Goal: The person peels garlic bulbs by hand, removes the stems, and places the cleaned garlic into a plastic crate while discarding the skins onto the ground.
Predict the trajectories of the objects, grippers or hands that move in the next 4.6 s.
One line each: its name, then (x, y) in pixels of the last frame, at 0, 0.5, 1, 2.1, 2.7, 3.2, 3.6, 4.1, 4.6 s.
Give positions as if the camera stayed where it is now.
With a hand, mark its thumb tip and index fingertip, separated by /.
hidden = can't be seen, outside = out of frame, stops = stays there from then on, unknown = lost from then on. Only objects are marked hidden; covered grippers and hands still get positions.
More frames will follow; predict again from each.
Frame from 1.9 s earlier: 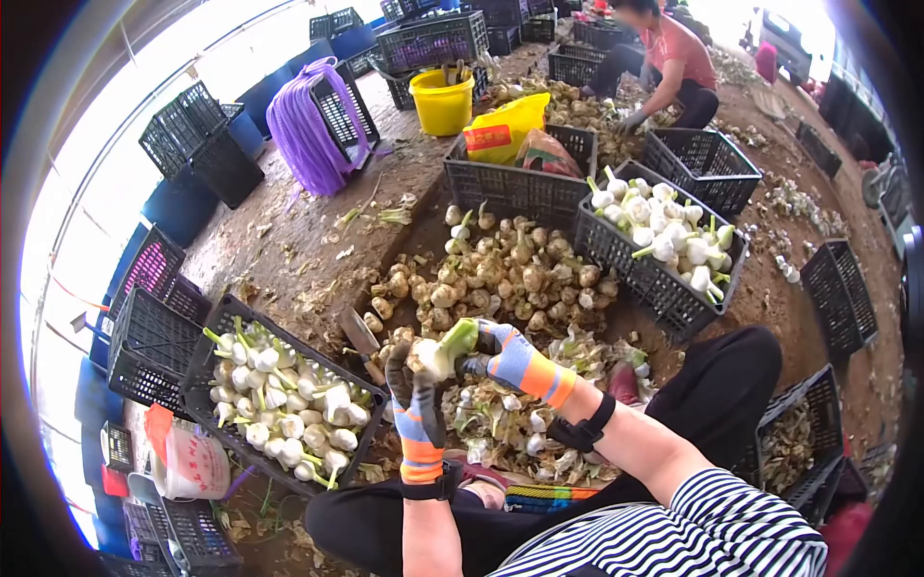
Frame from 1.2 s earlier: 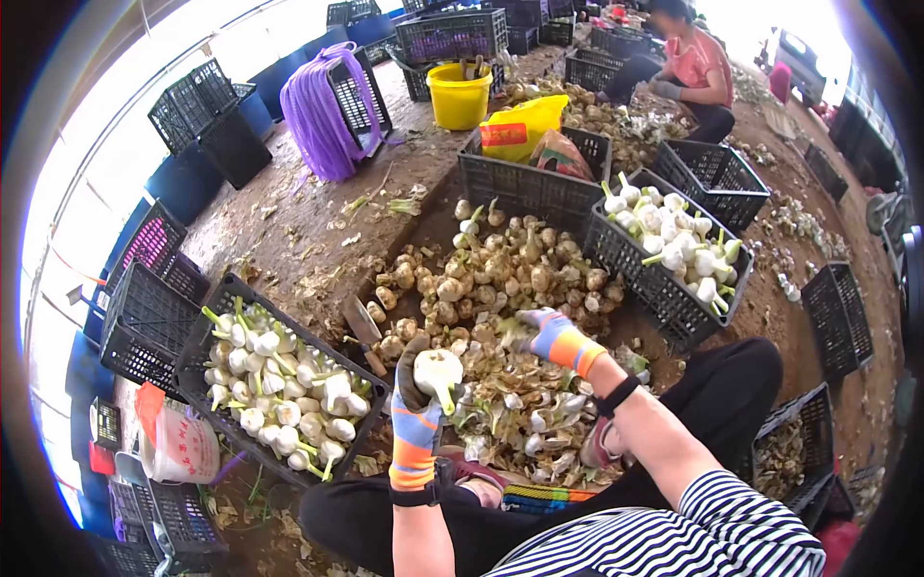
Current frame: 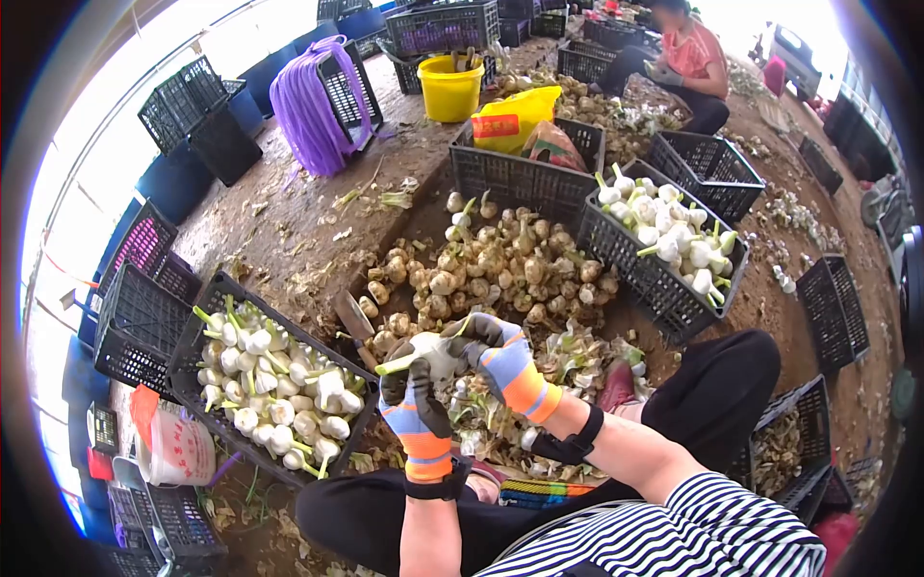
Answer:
garlic bulb: (437, 355) (411, 350) (364, 357) hidden hidden hidden hidden hidden hidden
garlic bulb: hidden hidden hidden (437, 341) (450, 353) (450, 353) (454, 367) (460, 370) (427, 355)
left hand: (420, 363)/(407, 346) (404, 363)/(395, 345) (325, 370)/(336, 345) (465, 352)/(418, 324) (483, 372)/(435, 338) (444, 357)/(438, 331) (472, 383)/(441, 335) (491, 381)/(450, 333) (408, 360)/(402, 343)
right hand: (457, 343)/(453, 334) (448, 360)/(455, 334) (501, 352)/(500, 348) (439, 333)/(439, 312) (475, 354)/(458, 329) (481, 356)/(472, 336) (528, 293)/(525, 282) (492, 372)/(480, 354) (480, 316)/(482, 302)

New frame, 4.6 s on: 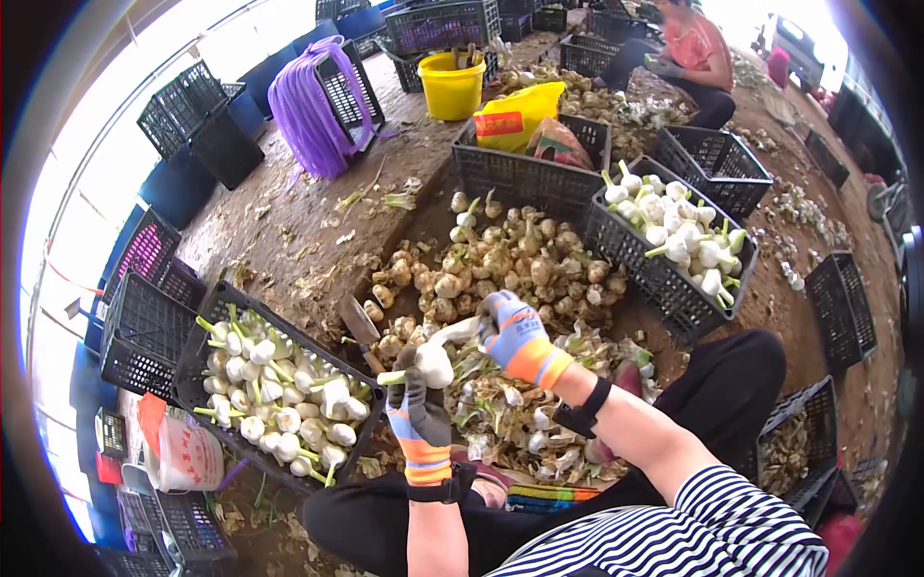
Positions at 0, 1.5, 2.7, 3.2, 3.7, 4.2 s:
garlic bulb: hidden (444, 357) (443, 370) (444, 369) (442, 365) (452, 377)
left hand: (411, 373)/(405, 354) (471, 376)/(434, 343) (462, 385)/(434, 349) (447, 390)/(421, 345) (444, 376)/(422, 343) (410, 376)/(445, 356)
right hand: (485, 325)/(487, 310) (466, 364)/(452, 343) (467, 371)/(451, 352) (475, 376)/(457, 354) (471, 362)/(463, 337) (478, 342)/(470, 335)

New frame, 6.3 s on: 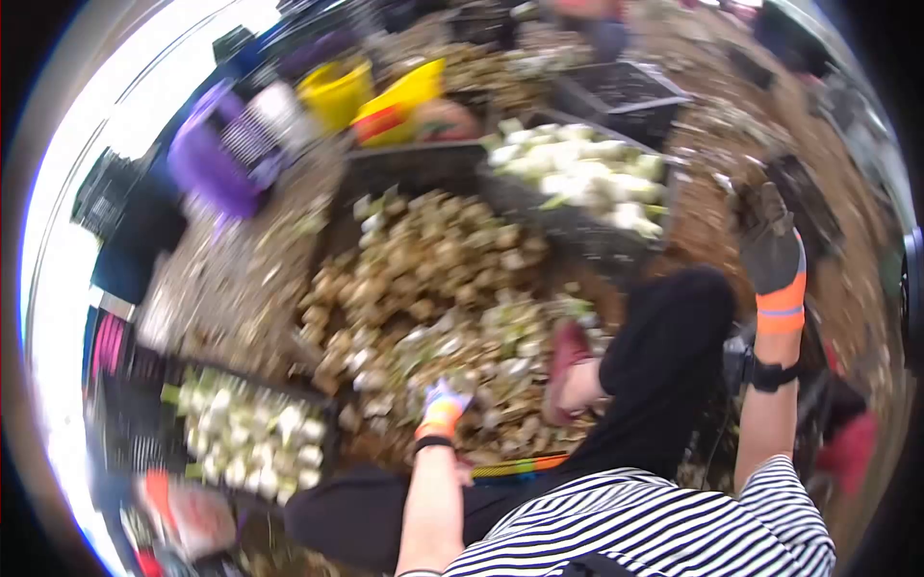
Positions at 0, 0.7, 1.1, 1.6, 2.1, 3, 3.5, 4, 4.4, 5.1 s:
garlic bulb: hidden (334, 365) (368, 332) (400, 370) (384, 372) (380, 388) (384, 397) (359, 388) (362, 397) (211, 422)
left hand: (467, 393)/(437, 379) (347, 355)/(329, 361) (385, 338)/(352, 321) (429, 374)/(389, 352) (374, 396)/(357, 353) (404, 404)/(362, 361) (417, 400)/(367, 363) (355, 392)/(342, 378) (340, 408)/(340, 381) (209, 454)/(222, 422)
right hand: (782, 211)/(759, 190) (427, 348)/(424, 346) (398, 312)/(400, 307) (409, 352)/(400, 337) (414, 378)/(398, 349) (437, 338)/(427, 308) (410, 396)/(398, 373) (393, 391)/(383, 366) (415, 321)/(418, 312) (332, 364)/(338, 357)

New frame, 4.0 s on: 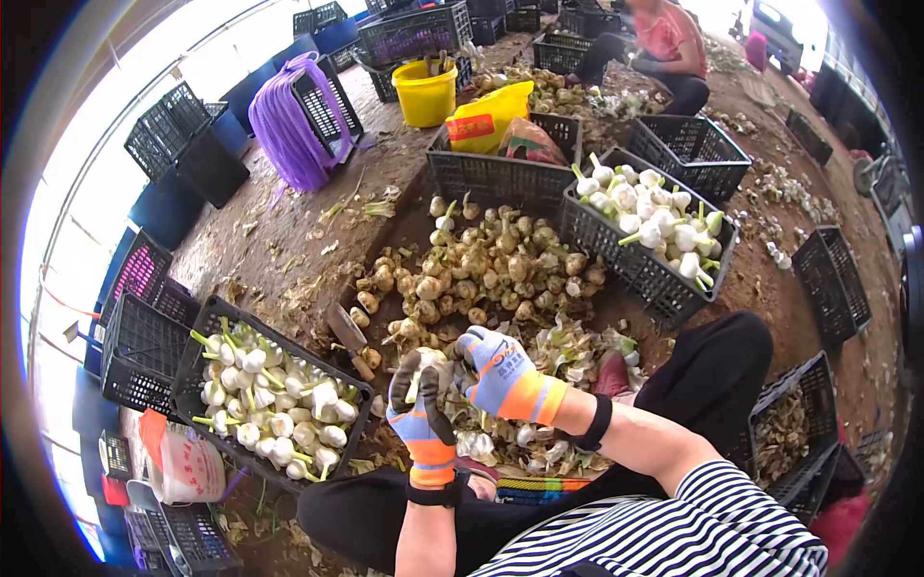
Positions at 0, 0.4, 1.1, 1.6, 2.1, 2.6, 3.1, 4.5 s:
garlic bulb: (432, 371) (438, 379) (245, 373) hidden hidden hidden hidden hidden
garlic bulb: hidden hidden hidden hidden hidden (436, 317) (484, 322) (484, 337)
cleaver with wooden handle: (346, 330) (346, 330) (346, 330) (344, 319) (291, 288) stops
left hand: (430, 373)/(416, 357) (414, 385)/(416, 360) (235, 405)/(256, 377) (253, 401)/(267, 388) (260, 386)/(267, 374) (384, 340)/(363, 319) (498, 338)/(469, 304) (476, 339)/(471, 316)
right hand: (467, 380)/(462, 354) (490, 321)/(493, 313) (381, 348)/(388, 343) (353, 356)/(354, 349) (370, 360)/(358, 358) (448, 308)/(442, 302) (492, 313)/(489, 296) (506, 341)/(500, 326)

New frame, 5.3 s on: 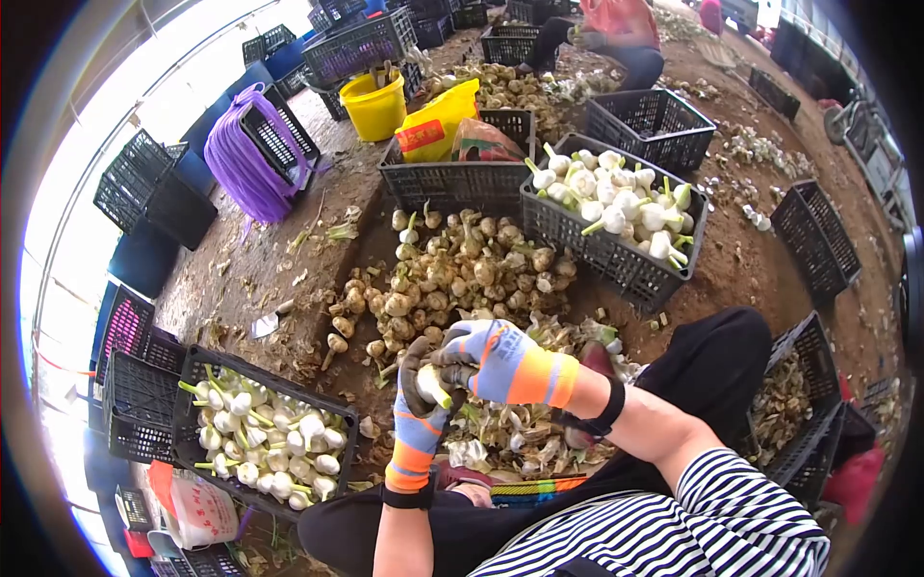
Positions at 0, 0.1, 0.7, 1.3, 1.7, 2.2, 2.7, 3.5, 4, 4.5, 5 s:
garlic bulb: (430, 381) (431, 385) (408, 363) (310, 390) hidden hidden hidden hidden hidden hidden hidden
garlic bulb: hidden hidden hidden hidden hidden (385, 361) (368, 373) (378, 382) (387, 371) (384, 382) (391, 393)
left hand: (460, 390)/(421, 343) (462, 394)/(421, 344) (410, 379)/(390, 355) (288, 404)/(295, 383) (302, 390)/(301, 379) (404, 374)/(363, 348) (400, 385)/(349, 362) (405, 394)/(362, 374) (386, 390)/(357, 361) (398, 398)/(369, 360) (426, 401)/(374, 357)
right hand: (463, 379)/(443, 357) (468, 382)/(452, 363) (446, 376)/(436, 354) (472, 363)/(473, 355) (432, 362)/(431, 353) (383, 343)/(386, 338) (398, 370)/(384, 351) (405, 377)/(389, 353) (406, 375)/(393, 349) (422, 343)/(416, 332) (417, 388)/(403, 369)

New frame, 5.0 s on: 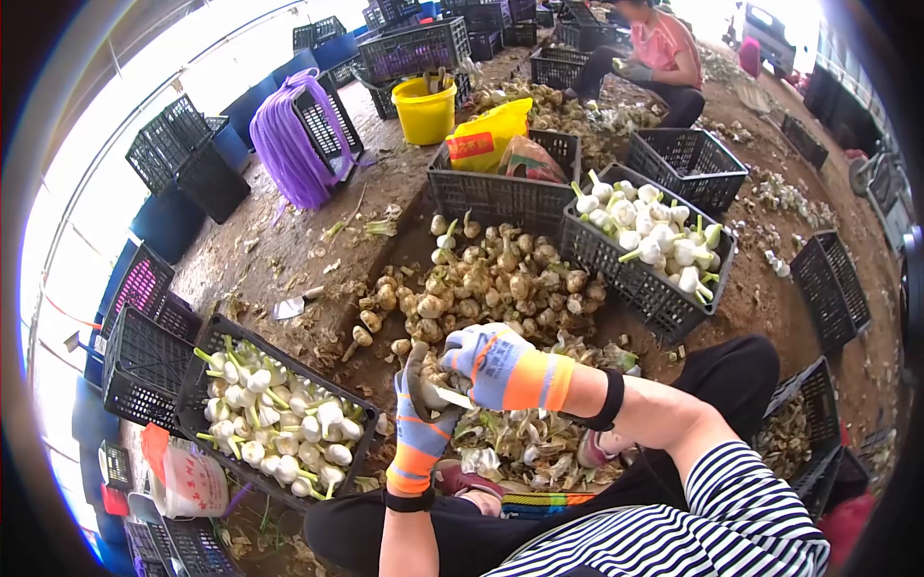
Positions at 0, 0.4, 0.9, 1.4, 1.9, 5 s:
garlic bulb: (435, 387) (432, 385) (426, 375) (417, 377) (414, 378) hidden
left hand: (467, 399)/(422, 349) (453, 403)/(416, 352) (446, 395)/(412, 351) (400, 388)/(402, 368) (426, 383)/(416, 362) (554, 445)/(552, 439)
right hand: (463, 384)/(451, 364) (462, 348)/(447, 329) (444, 365)/(429, 322) (447, 360)/(435, 341) (432, 371)/(434, 362) (449, 370)/(450, 367)

